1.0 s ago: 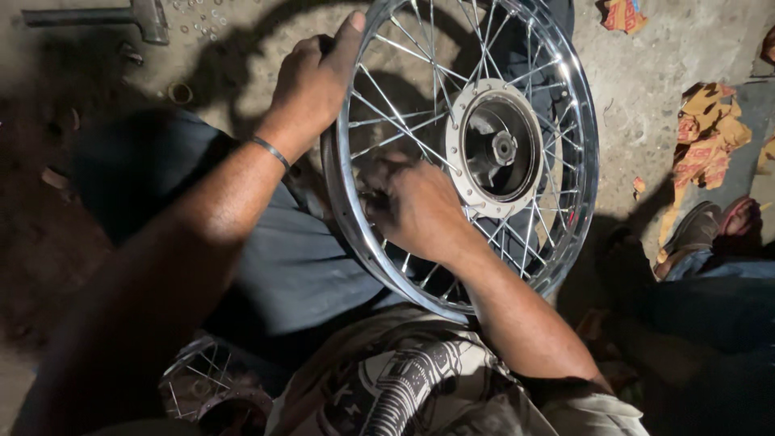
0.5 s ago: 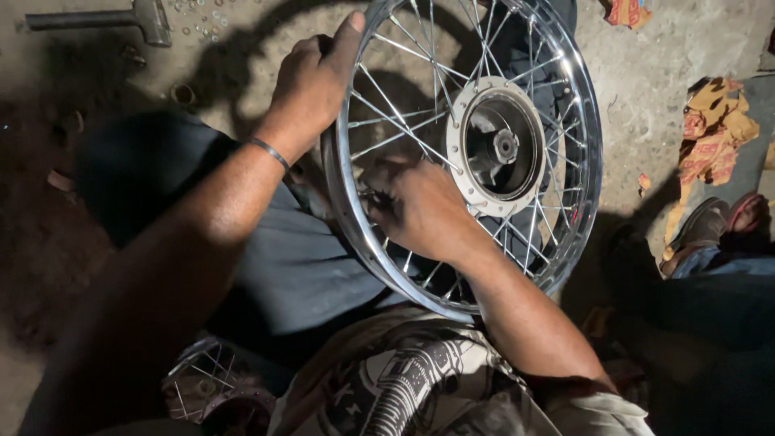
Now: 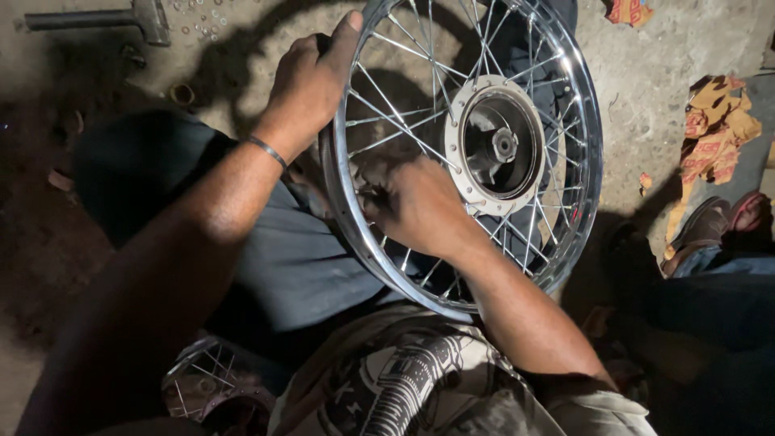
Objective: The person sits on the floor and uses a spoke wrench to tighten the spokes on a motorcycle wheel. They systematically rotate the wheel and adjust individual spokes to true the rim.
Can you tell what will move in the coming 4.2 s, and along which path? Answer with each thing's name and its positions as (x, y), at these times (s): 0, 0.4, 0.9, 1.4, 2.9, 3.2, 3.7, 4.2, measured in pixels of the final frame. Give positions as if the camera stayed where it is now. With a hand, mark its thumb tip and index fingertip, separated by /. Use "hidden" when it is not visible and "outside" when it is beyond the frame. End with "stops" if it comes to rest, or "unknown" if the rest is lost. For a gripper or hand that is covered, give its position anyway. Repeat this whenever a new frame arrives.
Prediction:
small metal spoke wrench: (375, 196) (373, 196) (374, 197) (412, 181) (378, 146) (382, 142) (387, 135) (397, 130)
left hand: (353, 20)/(334, 67) (353, 24)/(339, 75) (354, 20)/(341, 71) (359, 14)/(342, 66) (366, 20)/(361, 37) (346, 47)/(338, 52) (317, 148)/(322, 139) (326, 150)/(329, 125)
right hand: (362, 210)/(355, 174) (368, 210)/(373, 177) (376, 216)/(369, 166) (387, 194)/(396, 175) (369, 160)/(375, 137) (357, 156)/(396, 111) (358, 160)/(382, 123) (366, 157)/(387, 115)

